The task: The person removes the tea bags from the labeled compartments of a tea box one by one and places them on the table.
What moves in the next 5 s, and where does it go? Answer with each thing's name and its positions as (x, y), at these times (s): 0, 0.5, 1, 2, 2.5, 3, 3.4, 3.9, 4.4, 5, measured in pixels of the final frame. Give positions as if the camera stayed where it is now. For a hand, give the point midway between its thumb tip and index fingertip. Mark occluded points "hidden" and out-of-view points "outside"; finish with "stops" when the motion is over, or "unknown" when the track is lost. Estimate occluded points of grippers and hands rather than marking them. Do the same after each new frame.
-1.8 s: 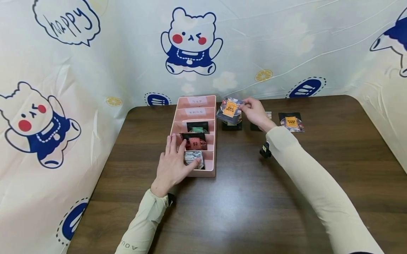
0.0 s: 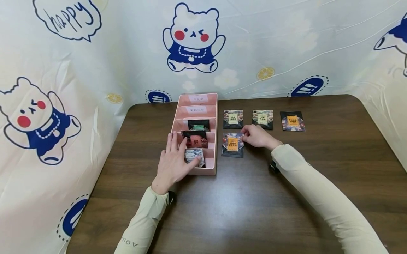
right hand: (235, 136) (235, 134) (222, 121) (203, 121) (200, 122) (199, 124) (199, 125) (199, 125) (201, 122) (205, 115)

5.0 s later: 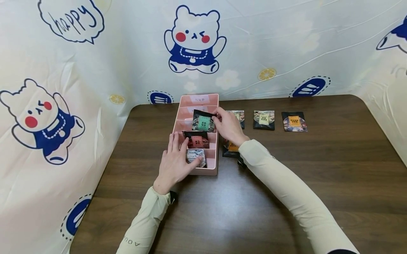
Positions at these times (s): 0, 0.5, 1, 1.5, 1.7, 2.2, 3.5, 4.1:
green-label tea bag: (203, 121) (208, 116) (216, 115) (229, 119) (234, 120) (247, 127) (267, 148) (267, 148)
right hand: (206, 115) (212, 109) (221, 107) (232, 110) (238, 111) (251, 119) (269, 139) (269, 140)

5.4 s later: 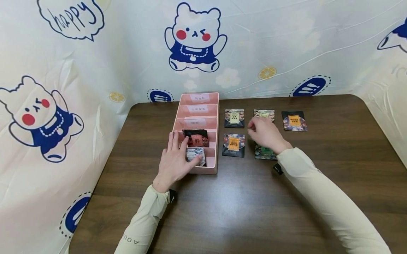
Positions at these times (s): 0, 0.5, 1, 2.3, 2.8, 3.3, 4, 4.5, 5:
red-label tea bag: (196, 139) (196, 139) (196, 139) (196, 141) (196, 141) (200, 137) (206, 132) (217, 129) (233, 132)
right hand: (243, 129) (208, 131) (200, 132) (197, 139) (197, 137) (200, 133) (209, 125) (221, 120) (237, 122)

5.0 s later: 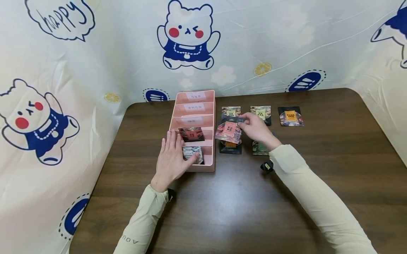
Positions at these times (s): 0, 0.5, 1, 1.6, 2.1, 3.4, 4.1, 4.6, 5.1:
red-label tea bag: (230, 129) (255, 127) (281, 130) (296, 140) (298, 143) (296, 144) stops
right hand: (233, 119) (259, 119) (284, 122) (298, 131) (300, 133) (300, 134) (285, 125) (239, 123) (203, 128)

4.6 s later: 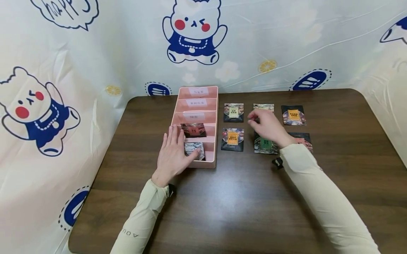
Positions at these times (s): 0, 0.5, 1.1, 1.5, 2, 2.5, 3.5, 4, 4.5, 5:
red-label tea bag: (193, 130) (193, 130) (193, 130) (193, 130) (192, 130) (195, 130) (204, 124) (212, 121) (221, 122) (231, 125)
right hand: (243, 120) (206, 124) (196, 124) (195, 126) (194, 128) (195, 127) (207, 116) (216, 113) (226, 114) (236, 117)

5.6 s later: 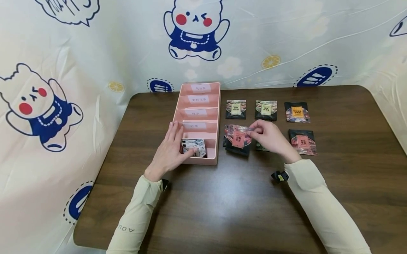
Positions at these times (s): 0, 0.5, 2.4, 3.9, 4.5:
red-label tea bag: (238, 139) (235, 156) (233, 169) (230, 173) (230, 173)
right hand: (244, 132) (239, 148) (237, 157) (206, 141) (198, 146)

